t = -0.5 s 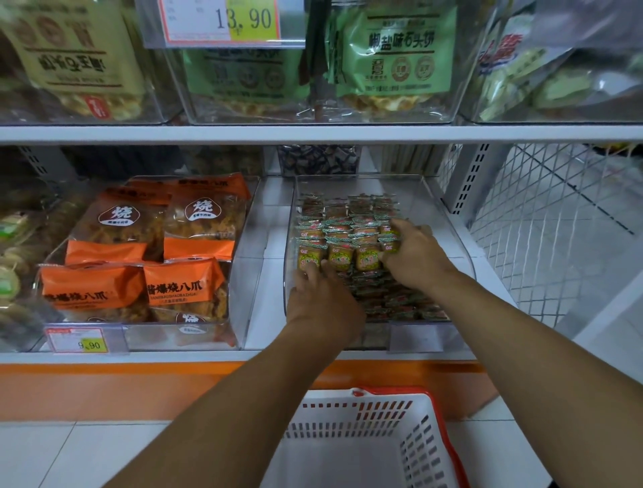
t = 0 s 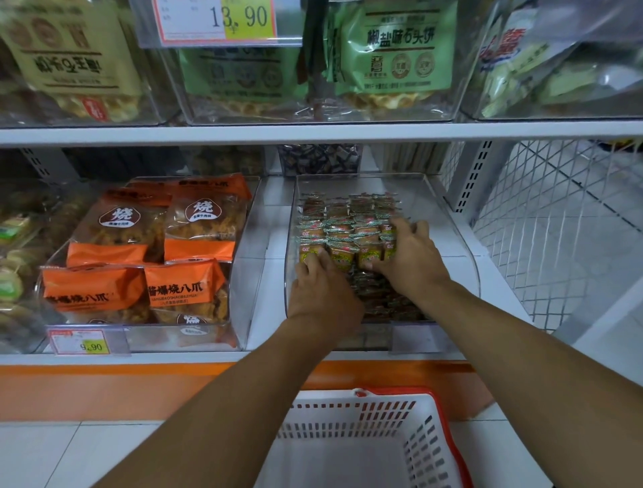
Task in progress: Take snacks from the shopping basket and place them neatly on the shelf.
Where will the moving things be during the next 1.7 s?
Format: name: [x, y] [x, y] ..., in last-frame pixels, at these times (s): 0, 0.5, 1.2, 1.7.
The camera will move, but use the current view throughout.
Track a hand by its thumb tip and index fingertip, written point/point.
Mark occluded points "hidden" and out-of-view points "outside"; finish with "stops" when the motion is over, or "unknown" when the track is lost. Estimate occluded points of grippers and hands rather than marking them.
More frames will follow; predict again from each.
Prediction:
left hand: [355, 290]/[321, 245] [348, 274]/[333, 260] [342, 303]/[322, 262] [348, 303]/[330, 258]
right hand: [363, 264]/[392, 220] [371, 263]/[375, 228] [341, 261]/[346, 242] [346, 249]/[345, 247]

